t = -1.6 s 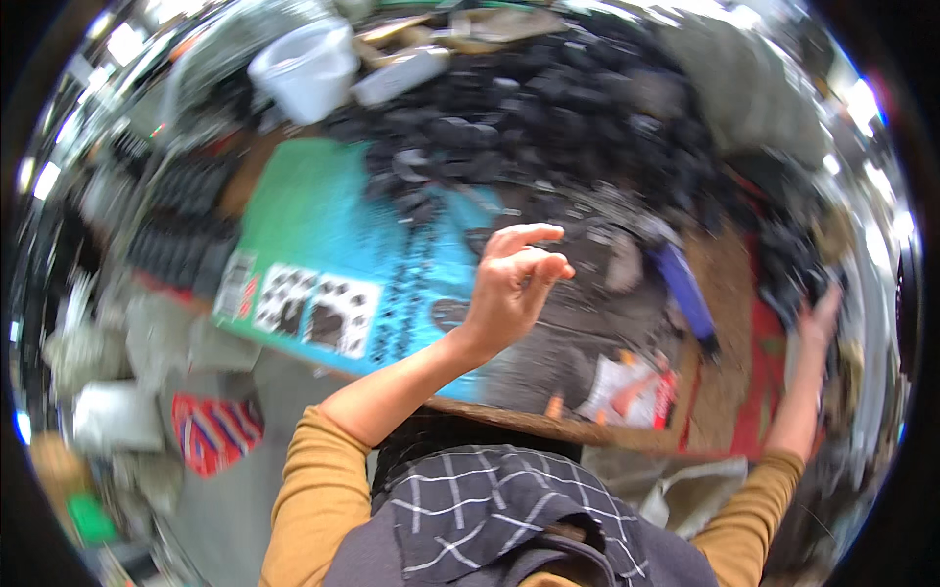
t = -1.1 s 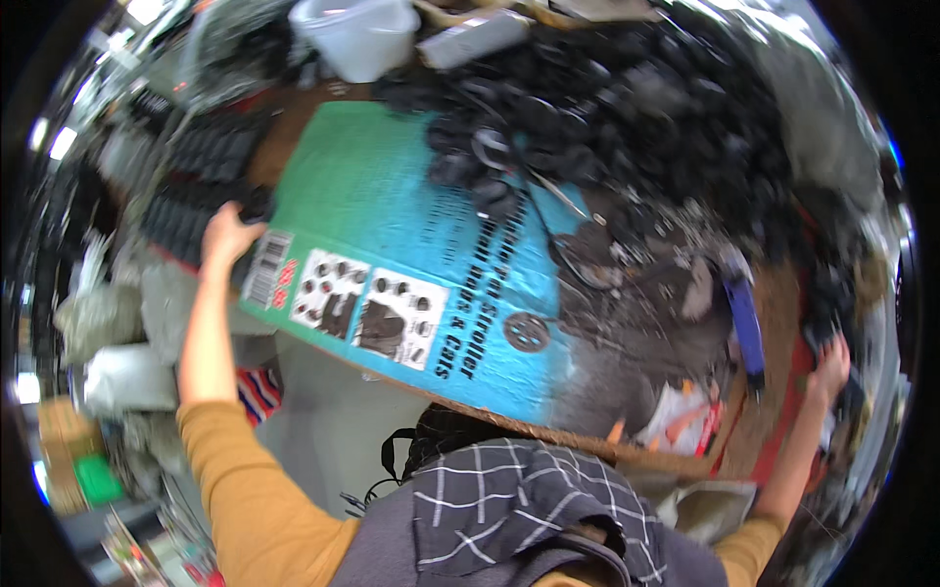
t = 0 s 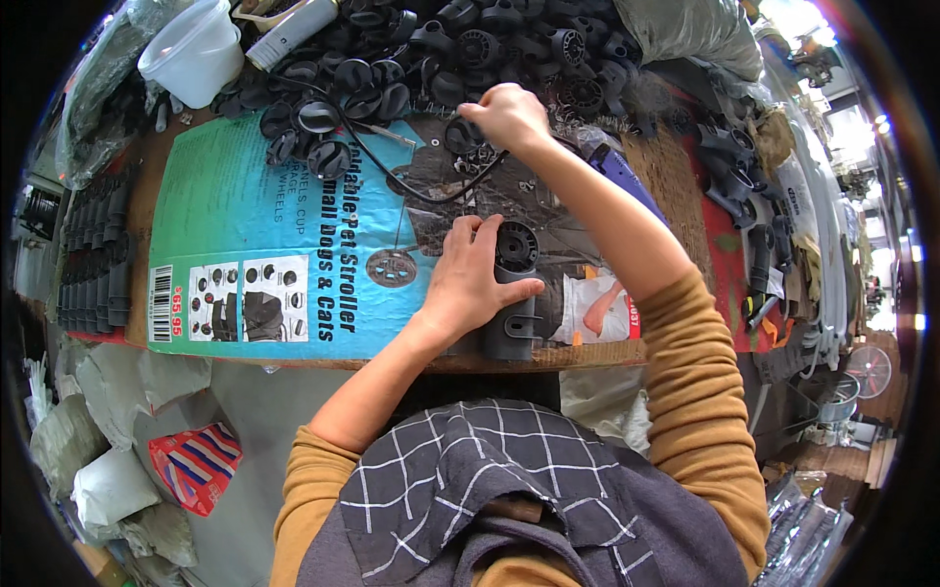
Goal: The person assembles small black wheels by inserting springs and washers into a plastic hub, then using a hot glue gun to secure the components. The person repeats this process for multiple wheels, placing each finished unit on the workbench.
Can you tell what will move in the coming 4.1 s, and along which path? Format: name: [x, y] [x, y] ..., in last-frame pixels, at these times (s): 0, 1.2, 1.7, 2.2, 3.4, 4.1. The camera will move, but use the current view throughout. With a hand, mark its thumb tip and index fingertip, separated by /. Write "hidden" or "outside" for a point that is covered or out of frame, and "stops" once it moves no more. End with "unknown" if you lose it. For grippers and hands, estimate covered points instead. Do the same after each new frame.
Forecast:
gray plastic joint housing: [513, 289] [514, 298] [502, 289] [503, 308] stops
black round joint cap: hidden hidden [485, 43] [506, 221] [510, 244] [507, 245]
left hand: [535, 286]/[491, 215] [529, 288]/[496, 222] [519, 256]/[494, 215] [487, 236]/[476, 196] [500, 264]/[487, 230] [522, 248]/[487, 251]
right hand: [460, 112]/[484, 114] [526, 268]/[517, 223] [489, 48]/[496, 33] [548, 251]/[558, 188] [522, 264]/[515, 229] [514, 263]/[511, 229]

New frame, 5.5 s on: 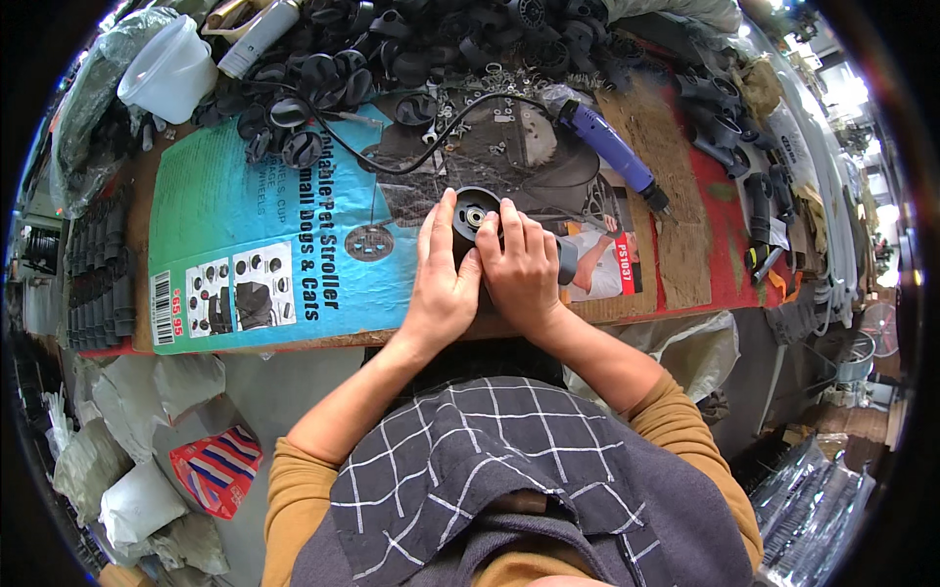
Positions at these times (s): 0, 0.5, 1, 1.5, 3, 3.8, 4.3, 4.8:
purple electric screwdriver: [607, 145] [607, 145] [607, 145] [607, 145] [596, 134] [639, 144] [622, 145] [589, 172]
gray plastic joint housing: [507, 242] [493, 266] [484, 275] [480, 273] [493, 272] stops
left hand: [476, 252]/[446, 193] [482, 217]/[459, 191] [497, 242]/[477, 203] [498, 239]/[472, 193] [501, 225]/[491, 219] stops
right hand: [489, 235]/[495, 216] [493, 215]/[492, 198] [510, 159]/[514, 163] [519, 128]/[528, 126] [591, 147]/[609, 118] [704, 143]/[640, 90] [693, 149]/[600, 111] [627, 212]/[587, 100]

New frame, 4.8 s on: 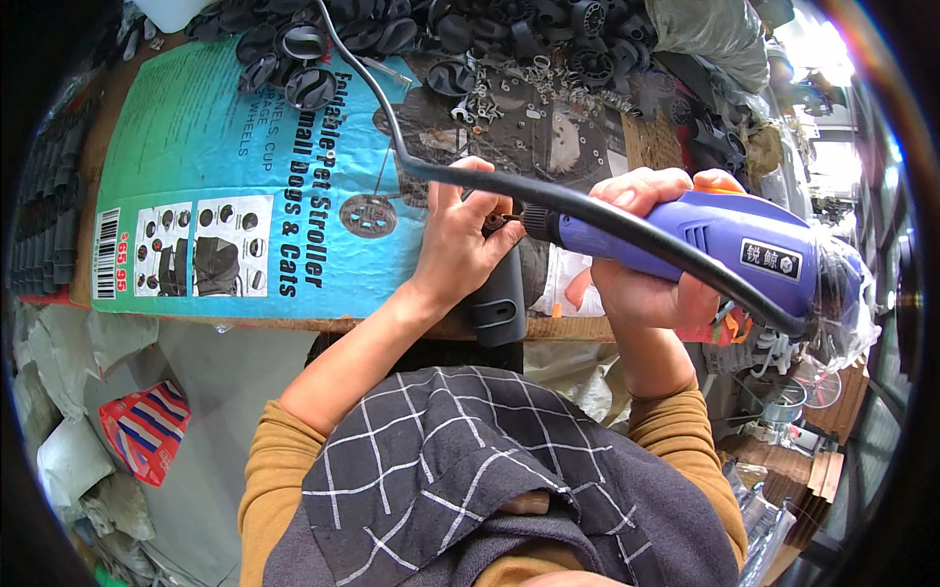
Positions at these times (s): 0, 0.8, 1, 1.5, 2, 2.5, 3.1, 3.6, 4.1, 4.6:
purple electric screwdriver: [702, 247] [674, 236] [662, 239] [671, 188] [621, 172] [626, 182] stops
gray plastic joint housing: [498, 279] [496, 283] [498, 275] [495, 275] [446, 286] [719, 220] [721, 179] hidden hidden hidden
black round joint cap: hidden hidden hidden hidden [487, 232] [742, 209] [730, 183] hidden hidden hidden
small metal screw: [510, 217] [480, 211] [472, 207] hidden hidden hidden hidden hidden hidden hidden
pile of black plastic caps: [477, 29] [477, 29] [477, 29] [477, 29] [477, 29] [477, 29] outside outside [463, 4] [463, 4]
gray plastic joint housing: hidden hidden hidden hidden hidden hidden hidden hidden [72, 233] [115, 233]
gray plastic joint housing: hidden hidden hidden hidden hidden hidden hidden hidden [59, 240] [93, 225]
left hand: [519, 227]/[511, 212] [513, 219]/[504, 178] [505, 224]/[502, 179] [515, 223]/[503, 180] [450, 174]/[476, 190] [601, 163]/[593, 129] [566, 35]/[581, 6] outside [77, 240]/[56, 225] [128, 246]/[97, 213]
right hand: [719, 293]/[697, 163] [645, 269]/[630, 148] [628, 281]/[632, 141] [623, 212]/[604, 102] [608, 167]/[647, 155] [707, 212]/[704, 210] [608, 46]/[630, 40] [515, 4]/outside [693, 157]/[699, 149] [657, 132]/[662, 124]

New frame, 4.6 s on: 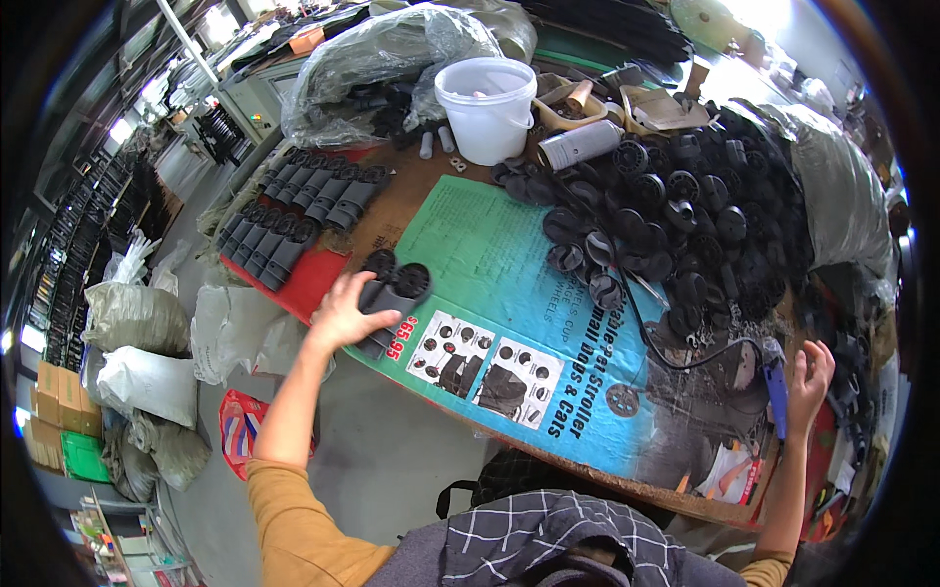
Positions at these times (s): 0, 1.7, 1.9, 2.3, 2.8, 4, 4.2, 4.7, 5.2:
gray plastic joint housing: [394, 305] [691, 444] [691, 444] [691, 444] [688, 444] [689, 448] [693, 454] [685, 444] [677, 452]
gray plastic joint housing: [367, 282] [391, 286] stops
small metal spring: hidden [723, 341] [719, 346] [744, 340] [724, 404] [703, 407] [703, 407] [703, 407] hidden
black round joint cap: hidden hidden hidden hidden hidden [763, 318] [725, 397] [731, 424] [699, 408]
left hand: [395, 320]/[365, 272] [712, 342]/[708, 340] [699, 337]/[696, 352] [685, 323]/[675, 345] [692, 439]/[686, 384] [709, 421]/[700, 375] [717, 419]/[707, 377] [694, 442]/[681, 381] [685, 439]/[676, 384]
right hand: [804, 355]/[808, 347] [733, 326]/[730, 333] [730, 330]/[725, 338] [732, 343]/[739, 346] [720, 408]/[732, 406] [758, 347]/[768, 331] [719, 433]/[726, 423] [730, 431]/[744, 411] [706, 419]/[709, 392]

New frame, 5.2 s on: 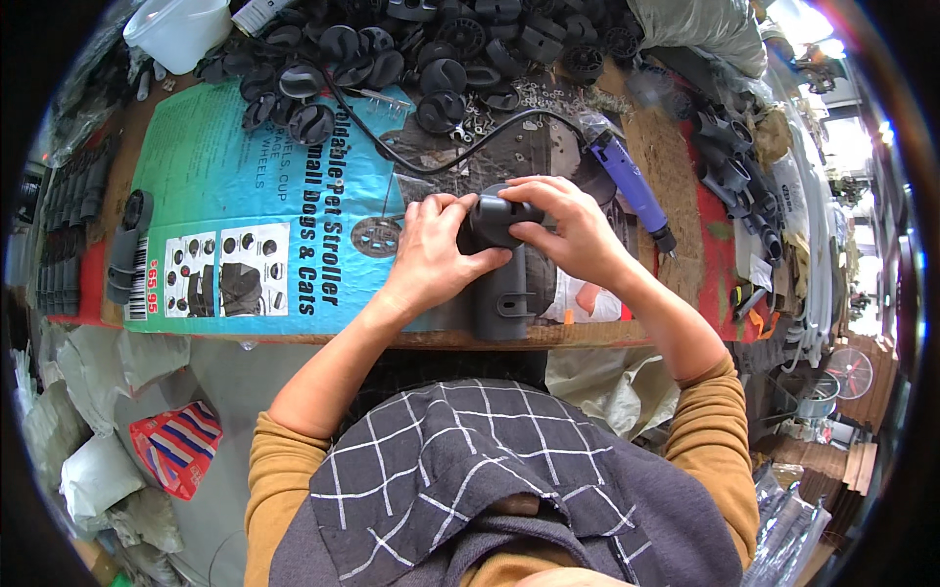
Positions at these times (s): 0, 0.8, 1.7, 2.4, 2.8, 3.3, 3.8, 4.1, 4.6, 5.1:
gray plastic joint housing: [501, 279] [501, 281] [504, 283] [545, 238] [508, 275] [495, 283] stops
black round joint cap: [502, 216] [501, 217] [520, 227] [499, 230] hidden hidden hidden hidden hidden hidden
left hand: [503, 259]/[469, 196] [488, 241]/[468, 202] [537, 205]/[515, 212] [510, 253]/[485, 181] [521, 226]/[490, 187] [517, 246]/[501, 203] [519, 245]/[505, 200] [517, 243]/[491, 190] [521, 246]/[492, 195] [525, 241]/[494, 195]
right hand: [520, 228]/[508, 191] [515, 236]/[507, 204] [523, 247]/[533, 189] [518, 244]/[526, 213] [518, 234]/[517, 213] [531, 170]/[526, 171] [533, 123]/[537, 121] [519, 189]/[522, 188] [544, 170]/[547, 169] [546, 125]/[552, 127]

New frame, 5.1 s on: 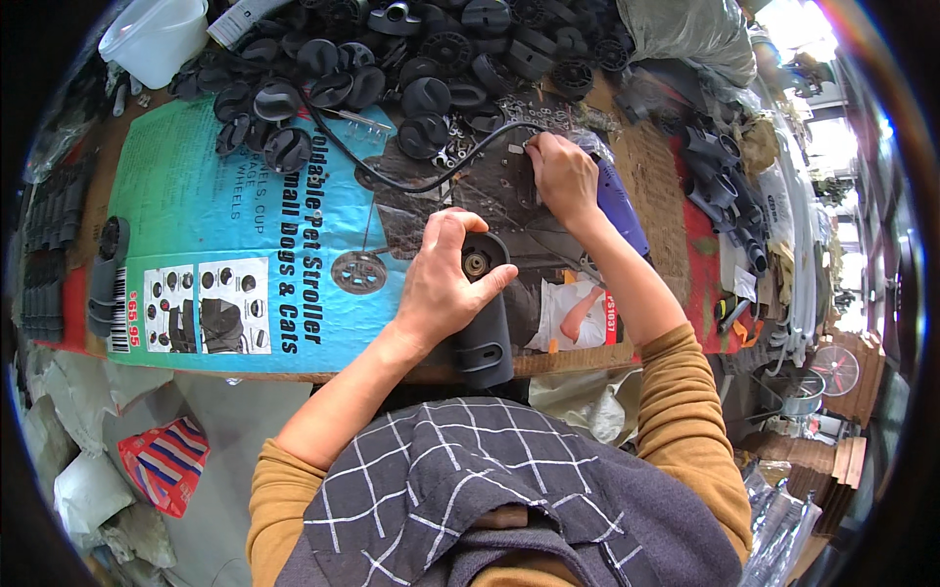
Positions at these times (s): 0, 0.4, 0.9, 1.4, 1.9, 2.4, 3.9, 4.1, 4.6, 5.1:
purple electric screwdriver: [620, 208] [620, 208] [620, 208] [620, 208] [608, 190] [642, 188] [660, 300] [650, 299] [634, 319] [646, 284]
left hand: [510, 272]/[478, 225] [512, 271]/[478, 223] [512, 270]/[478, 224] [508, 266]/[482, 222] [505, 266]/[494, 258] [506, 267]/[494, 259] [495, 269]/[488, 257] [495, 270]/[487, 257] [495, 269]/[486, 258] [505, 263]/[495, 224]
right hand: [531, 144]/[538, 146] [541, 171]/[546, 168] [531, 163]/[539, 155] [533, 183]/[541, 187] [591, 198]/[622, 166] [610, 190]/[641, 163] [686, 354]/[619, 186] [662, 371]/[607, 196] [635, 386]/[594, 198] [693, 343]/[611, 191]

